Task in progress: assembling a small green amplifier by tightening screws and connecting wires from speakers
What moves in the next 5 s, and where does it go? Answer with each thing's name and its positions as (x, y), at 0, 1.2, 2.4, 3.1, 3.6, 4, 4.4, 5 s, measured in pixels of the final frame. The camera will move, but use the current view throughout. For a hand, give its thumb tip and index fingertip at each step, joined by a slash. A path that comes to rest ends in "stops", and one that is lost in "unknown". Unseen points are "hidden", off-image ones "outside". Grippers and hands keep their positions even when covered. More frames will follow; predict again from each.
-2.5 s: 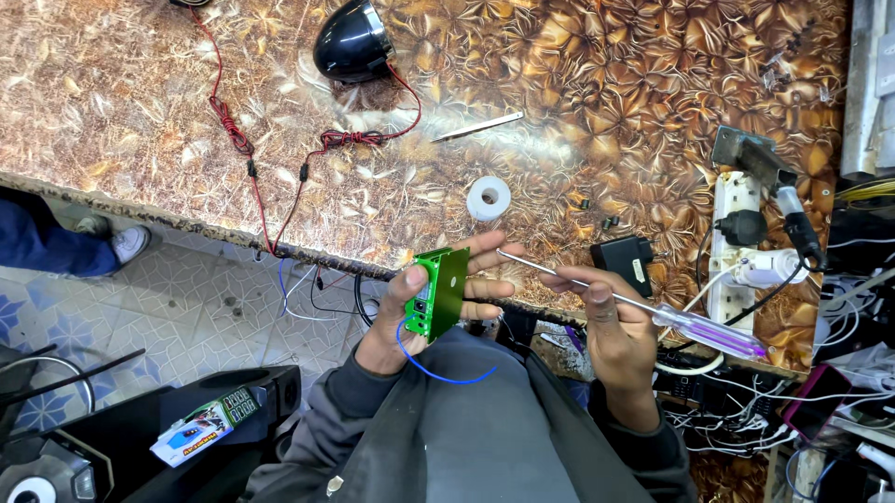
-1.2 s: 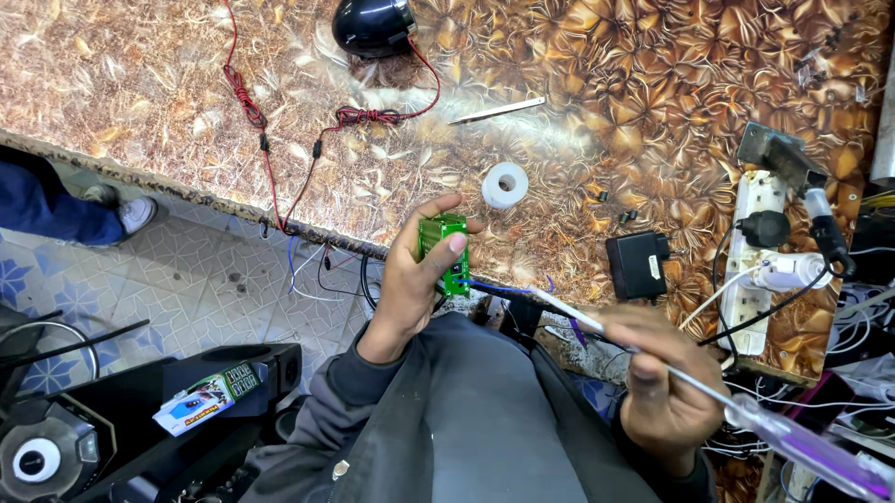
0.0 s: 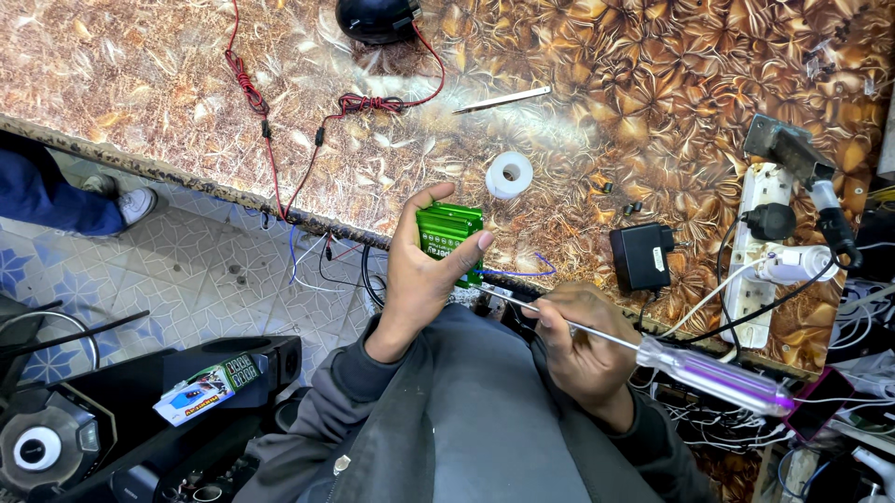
small green amplifier with blue wire: (450, 240) (417, 254) (375, 210) (395, 206) (409, 203) (414, 209) (412, 208) (420, 211)
screwdriver with purple handle: (636, 348) (454, 399) (519, 312) (529, 307) (540, 307) (533, 309) (537, 311) (539, 314)
left hand: (484, 236)/(449, 185) (439, 254)/(433, 202) (412, 206)/(368, 166) (436, 200)/(391, 163) (450, 200)/(409, 163) (455, 208)/(413, 166) (455, 206)/(410, 170) (461, 211)/(419, 173)
right hand: (542, 305)/(540, 302) (463, 455)/(465, 396) (534, 341)/(541, 313) (557, 335)/(548, 313) (565, 325)/(553, 306) (569, 341)/(546, 314) (568, 344)/(551, 316) (580, 340)/(559, 315)

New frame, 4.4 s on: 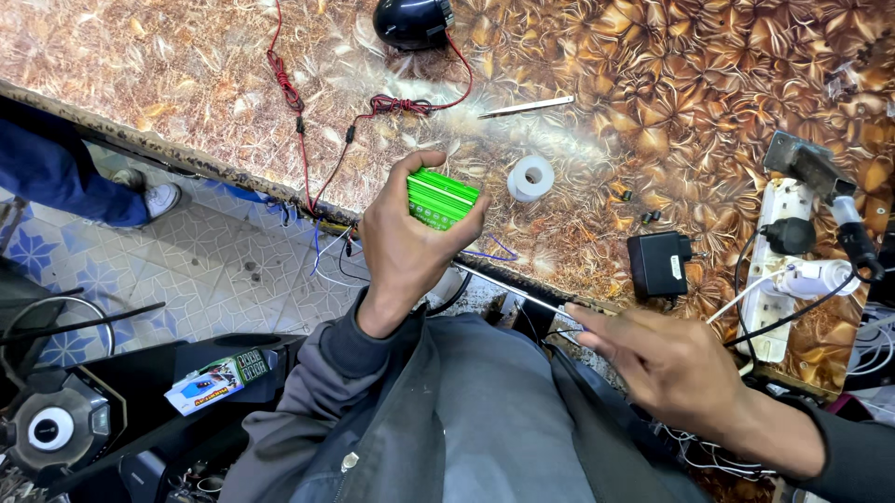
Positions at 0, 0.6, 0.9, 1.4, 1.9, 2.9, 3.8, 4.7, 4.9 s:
small green amplifier with blue wire: (442, 201) (449, 205) (449, 211) (420, 243) (444, 240) (520, 259) (544, 275) (502, 287) (502, 286)
screwdriver with purple handle: (557, 310) (560, 310) (559, 326) (604, 216) (562, 209) (564, 200) stops
left hand: (484, 201)/(442, 165) (489, 206)/(449, 169) (488, 211)/(449, 170) (397, 204)/(431, 196) (397, 216)/(434, 191) (537, 312)/(507, 218) (536, 304)/(518, 264) (513, 310)/(525, 263) (511, 311)/(527, 263)
right hand: (587, 342)/(571, 314) (601, 335)/(581, 310) (587, 337)/(561, 341) (597, 254)/(609, 214) (549, 269)/(537, 226) (548, 241)/(521, 265) (576, 232)/(551, 269) (590, 266)/(562, 271) (625, 268)/(592, 254)

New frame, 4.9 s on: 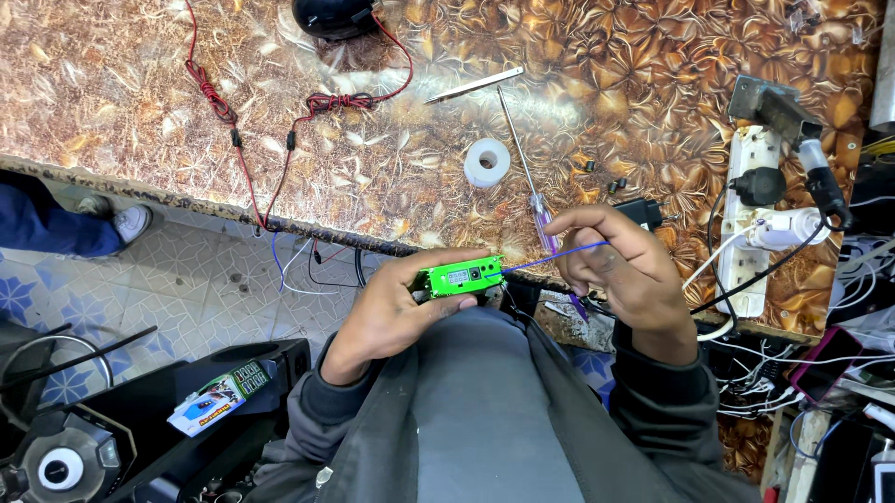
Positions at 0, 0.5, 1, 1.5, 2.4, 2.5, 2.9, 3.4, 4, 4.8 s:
small green amplifier with blue wire: (463, 277) (455, 259) (467, 280) (494, 269) (471, 268) (467, 264) (440, 248) (426, 238) stops
small black knob with yellow mark: (589, 166) (589, 166) (589, 166) (589, 166) (589, 166) (589, 166) (562, 187) (523, 217) (463, 264) (467, 258)
left hand: (476, 301)/(486, 249) (462, 261)/(466, 218) (419, 232)/(433, 217) (368, 232)/(385, 209) (447, 277)/(481, 222) (469, 267)/(480, 233) (425, 223)/(444, 223) (405, 221)/(428, 217) (398, 220)/(428, 218) (404, 229)/(422, 216)
right hand: (588, 241)/(553, 229) (524, 259)/(507, 216) (485, 285)/(474, 247) (535, 278)/(523, 239) (496, 281)/(497, 238) (493, 276)/(492, 237) (594, 164)/(584, 157) (517, 250)/(516, 231) (461, 270)/(462, 254) (472, 248)/(466, 252)

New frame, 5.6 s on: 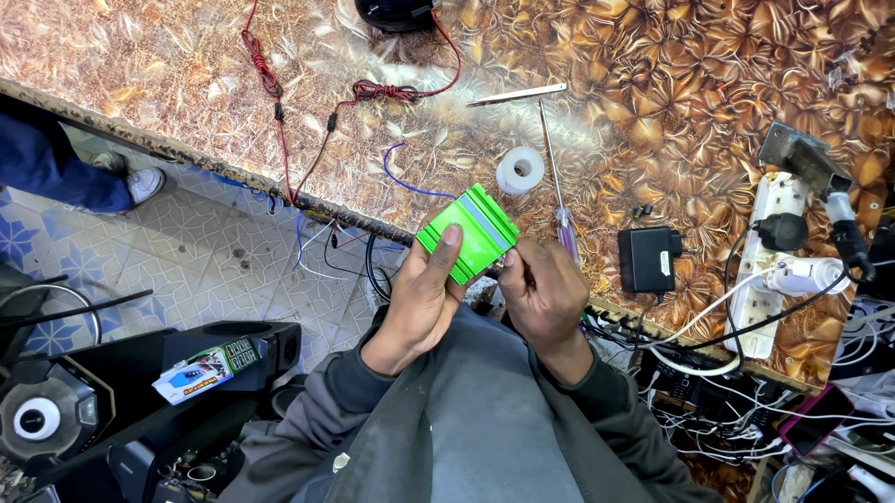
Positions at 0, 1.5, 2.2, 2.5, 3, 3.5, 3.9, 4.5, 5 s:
left hand: (453, 229)/(459, 206) (441, 207)/(469, 204) (462, 228)/(465, 204) (459, 227)/(463, 204) (464, 240)/(459, 211) (468, 242)/(461, 212) (481, 243)/(472, 210) (470, 243)/(465, 213) (467, 246)/(464, 218)
right hand: (517, 251)/(509, 247) (516, 259)/(502, 250) (509, 254)/(512, 252) (510, 253)/(509, 253) (507, 261)/(515, 256) (518, 260)/(515, 258) (515, 263)/(520, 258) (521, 263)/(517, 262) (529, 265)/(518, 267)

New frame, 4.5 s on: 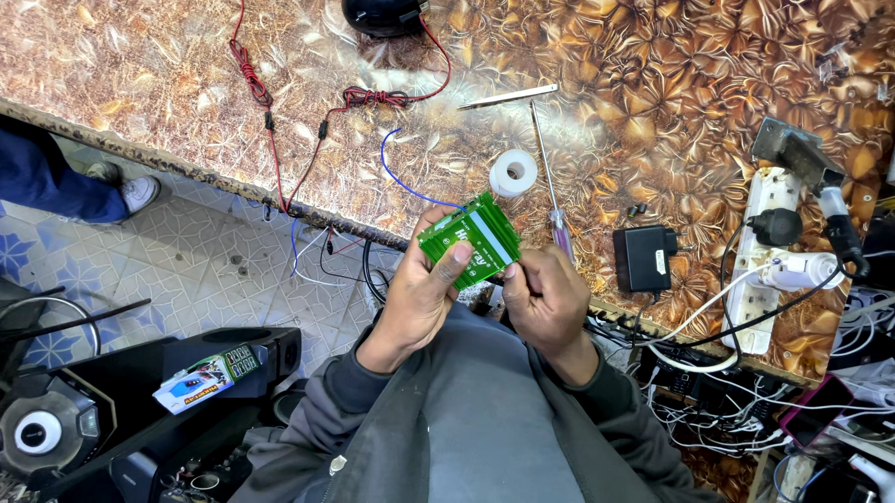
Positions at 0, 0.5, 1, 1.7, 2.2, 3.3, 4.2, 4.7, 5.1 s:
small green amplifier with blue wire: (470, 242) (471, 242) (470, 238) (463, 247) (459, 249) (459, 249) (440, 239) (422, 228) (427, 229)
left hand: (463, 245)/(457, 215) (460, 249)/(457, 220) (464, 245)/(454, 215) (494, 276)/(492, 206) (489, 281)/(492, 210) (487, 281)/(490, 212) (415, 217)/(471, 200) (390, 207)/(458, 193) (397, 211)/(462, 197)
right hand: (514, 265)/(511, 263) (522, 266)/(512, 268) (507, 261)/(513, 255) (500, 261)/(501, 252) (500, 265)/(503, 256) (502, 265)/(504, 259) (512, 276)/(509, 243) (543, 252)/(526, 250) (522, 265)/(509, 241)

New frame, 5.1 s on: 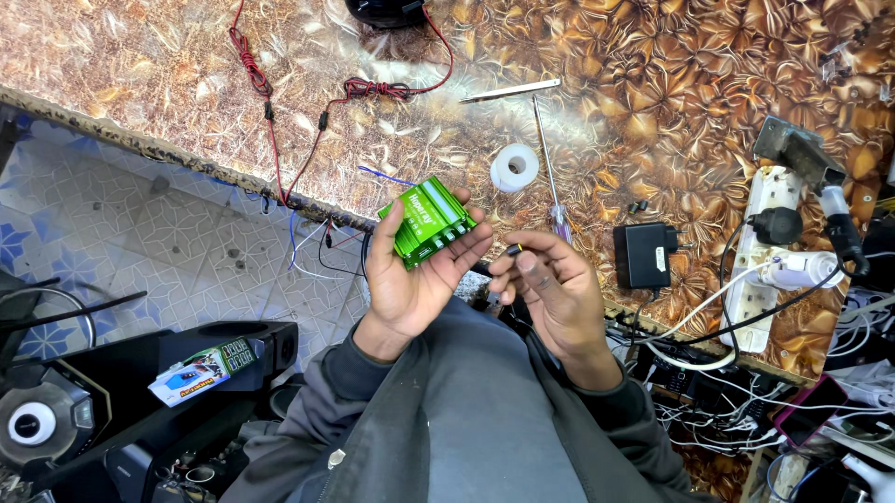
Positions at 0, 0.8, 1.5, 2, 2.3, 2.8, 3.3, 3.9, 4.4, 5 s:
small green amplifier with blue wire: (427, 222) (443, 225) (446, 228) (449, 231) (445, 229) (444, 226) (445, 229) stops
small black knob with yellow mark: (513, 250) (510, 259) (472, 253) (475, 253) (469, 251) (469, 250) (469, 252) hidden hidden hidden
left hand: (397, 204)/(463, 191) (417, 205)/(479, 199) (441, 216)/(480, 207) (438, 211)/(481, 207) (450, 218)/(479, 212) (464, 229)/(476, 212) (458, 229)/(475, 212) (462, 228)/(481, 214) (466, 225)/(486, 212) (447, 211)/(480, 206)
right hand: (522, 260)/(509, 236) (504, 265)/(513, 243) (475, 260)/(479, 243) (473, 259)/(480, 241) (475, 258)/(476, 245) (470, 260)/(472, 247) (468, 258)/(476, 249) (471, 259)/(475, 252) (471, 257)/(479, 255) (477, 252)/(478, 240)

